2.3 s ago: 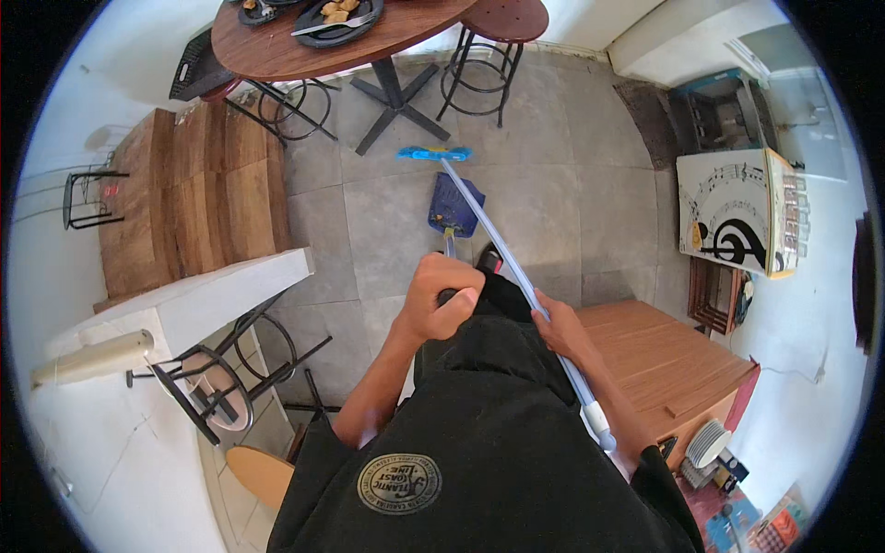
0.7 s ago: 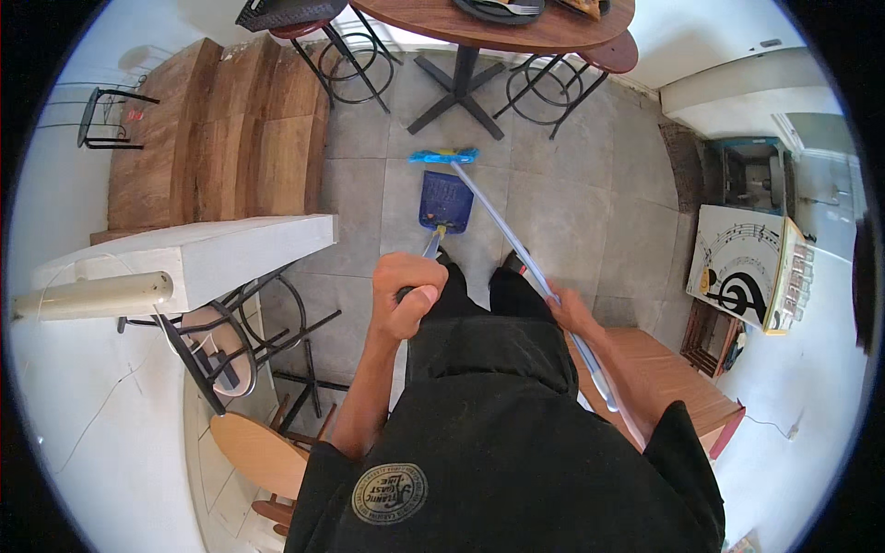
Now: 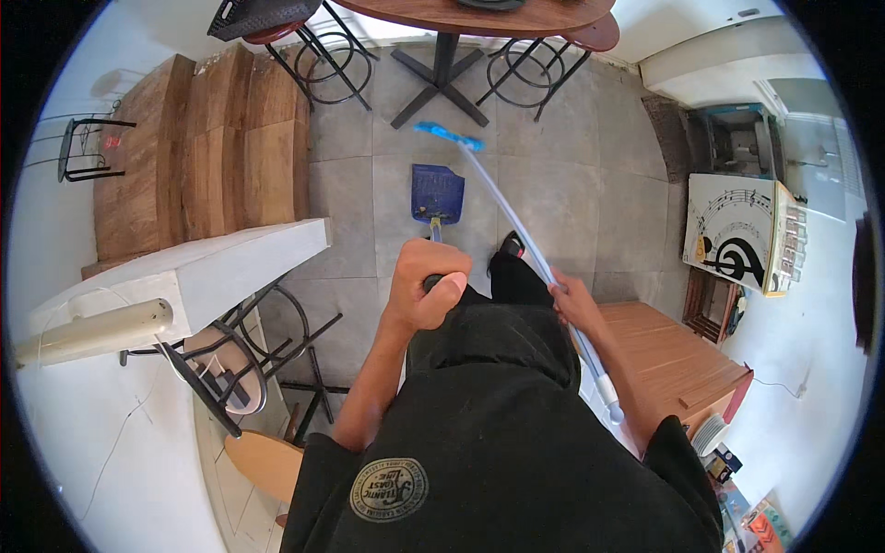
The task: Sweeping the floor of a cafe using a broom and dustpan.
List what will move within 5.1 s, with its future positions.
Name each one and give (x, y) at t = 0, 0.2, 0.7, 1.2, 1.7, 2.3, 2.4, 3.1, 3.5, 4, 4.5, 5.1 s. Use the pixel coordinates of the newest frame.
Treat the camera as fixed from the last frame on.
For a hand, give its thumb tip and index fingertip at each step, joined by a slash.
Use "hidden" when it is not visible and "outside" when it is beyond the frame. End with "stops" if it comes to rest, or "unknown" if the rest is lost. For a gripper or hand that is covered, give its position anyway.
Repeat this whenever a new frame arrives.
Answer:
blue broom with long handle: (519, 227) (528, 224) (514, 224) (513, 249) (504, 260) (434, 183) (428, 179) (382, 185) (403, 209) (372, 186) (389, 193) (402, 193)
dark blue long-handled dustpan: (437, 205) (441, 203) (436, 202) (427, 206) (418, 211) (462, 229) (461, 234) (298, 296) (253, 313) (260, 275) (261, 261) (264, 272)
left hand: (458, 282)/(441, 284) (462, 283)/(443, 283) (462, 278)/(447, 280) (462, 281)/(448, 282) (466, 281)/(448, 282) (428, 345)/(418, 349) (423, 370)/(414, 372) (319, 404)/(321, 403) (286, 405)/(297, 404) (286, 400)/(286, 397) (272, 383)/(278, 384) (269, 372)/(272, 369)
right hand: (550, 287)/(548, 271) (542, 268)/(543, 255) (536, 275)/(537, 262) (543, 295)/(538, 287) (536, 305)/(534, 292) (465, 214)/(464, 204) (447, 208)/(449, 201) (410, 212)/(407, 196) (427, 231)/(423, 214) (393, 222)/(396, 201) (416, 229)/(416, 209) (430, 221)/(423, 202)

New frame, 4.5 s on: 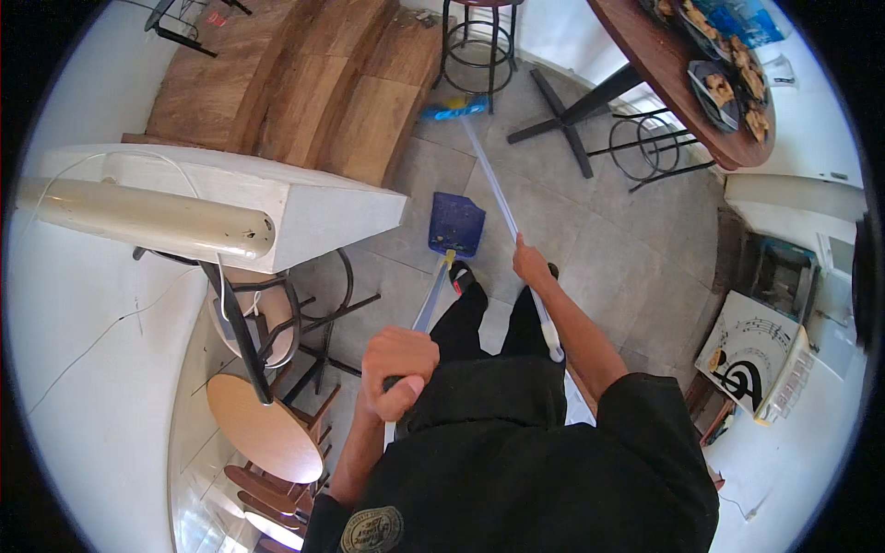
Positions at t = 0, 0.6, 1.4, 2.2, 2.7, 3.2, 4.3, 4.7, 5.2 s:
blue broom with long handle: (503, 207) (520, 214) (530, 234) (541, 256) (549, 244) (547, 268) (517, 301) (568, 323) (503, 324)
dark blue long-handled dustpan: (454, 238) (457, 254) (439, 288) (412, 338) (513, 330) (518, 346) (359, 363) (357, 358) (372, 357)
left hand: (422, 387)/(407, 383) (418, 371)/(406, 364) (412, 391)/(401, 384) (357, 487)/(353, 470) (406, 524)/(392, 503) (404, 523)/(389, 498) (302, 456)/(305, 442) (302, 447)/(302, 433) (313, 432)/(312, 420)
right hand: (516, 253)/(521, 234) (536, 252)/(535, 231) (562, 269)/(556, 248) (574, 291)/(568, 272) (560, 279)/(559, 260) (558, 312)/(561, 292) (513, 321)/(519, 313) (564, 343)/(562, 340) (499, 350)/(500, 348)

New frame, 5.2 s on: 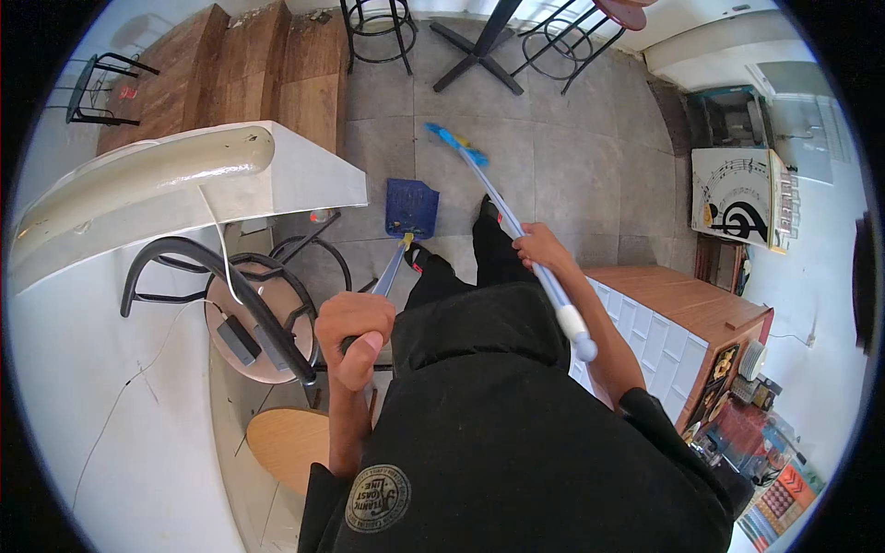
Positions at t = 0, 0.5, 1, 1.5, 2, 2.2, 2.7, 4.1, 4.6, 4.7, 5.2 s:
blue broom with long handle: (509, 217) (504, 189) (462, 180) (467, 199) (463, 182) (461, 203) (481, 191) (605, 206) (604, 200) (603, 195) (629, 190)
dark blue long-handled dustpan: (411, 220) (402, 221) (375, 231) (347, 241) (347, 245) (341, 250) (339, 248) (336, 256) (350, 252) stops
left hand: (377, 344)/(370, 342) (383, 331)/(376, 329) (363, 347)/(360, 346) (338, 358)/(342, 355) (340, 336)/(342, 334) (338, 337)/(341, 332) (340, 322)/(344, 319) (345, 321)/(344, 318) (351, 311)/(352, 307) (351, 309)/(352, 306) (359, 311)/(355, 310)
right hand: (518, 242)/(517, 241) (511, 215)/(512, 198) (474, 204)/(475, 190) (491, 229)/(491, 216) (481, 206)/(481, 196) (483, 230)/(483, 218) (500, 211)/(497, 201) (652, 227)/(641, 210) (654, 217)/(644, 201) (657, 213)/(646, 197) (681, 220)/(681, 211)

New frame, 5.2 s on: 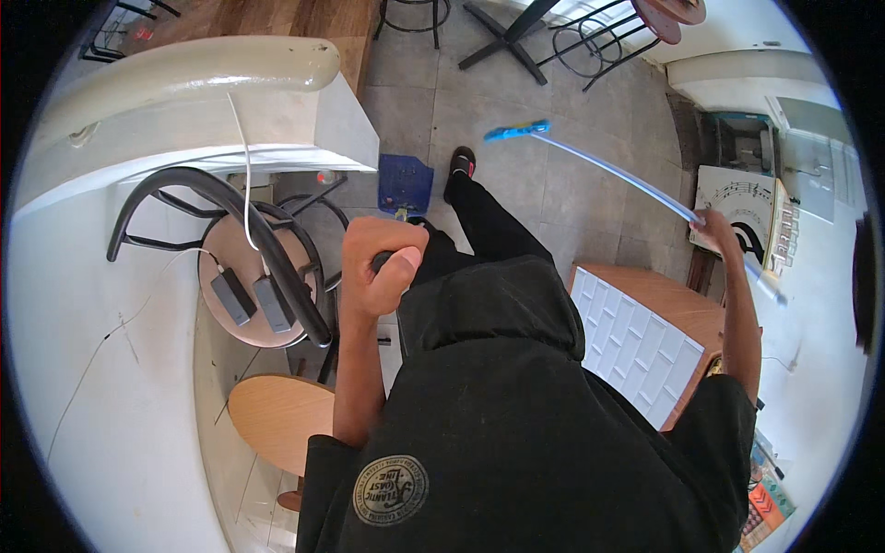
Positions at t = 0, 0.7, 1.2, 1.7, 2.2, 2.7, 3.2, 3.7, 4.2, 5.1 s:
blue broom with long handle: (650, 189) (574, 235) (565, 220) (559, 216) (564, 234) (559, 226) (587, 197) (524, 221) (535, 172) (519, 200)
dark blue long-handled dustpan: (404, 195) (419, 184) (431, 174) (425, 178) (413, 199) (409, 198) (398, 193) (404, 197) (425, 185) (408, 191)
right hand: (695, 226)/(696, 218) (584, 258)/(583, 271) (594, 259)/(588, 270) (586, 256)/(583, 259) (582, 267)/(582, 269) (580, 264)/(581, 273) (600, 234)/(602, 242) (551, 260)/(554, 270) (544, 198)/(549, 201) (537, 221)/(537, 231)

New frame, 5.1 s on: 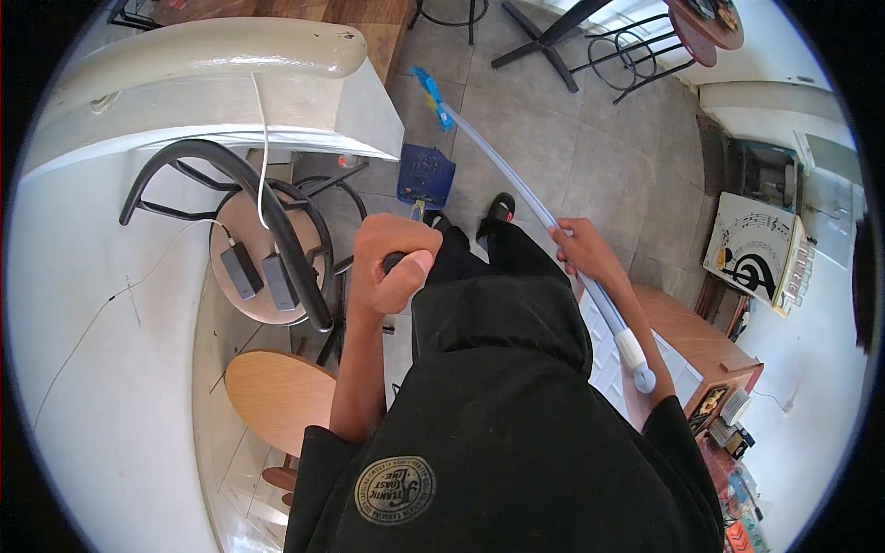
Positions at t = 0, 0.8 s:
dark blue long-handled dustpan: (423, 187) (411, 202)
right hand: (551, 229)/(550, 239) (558, 258)/(562, 264)

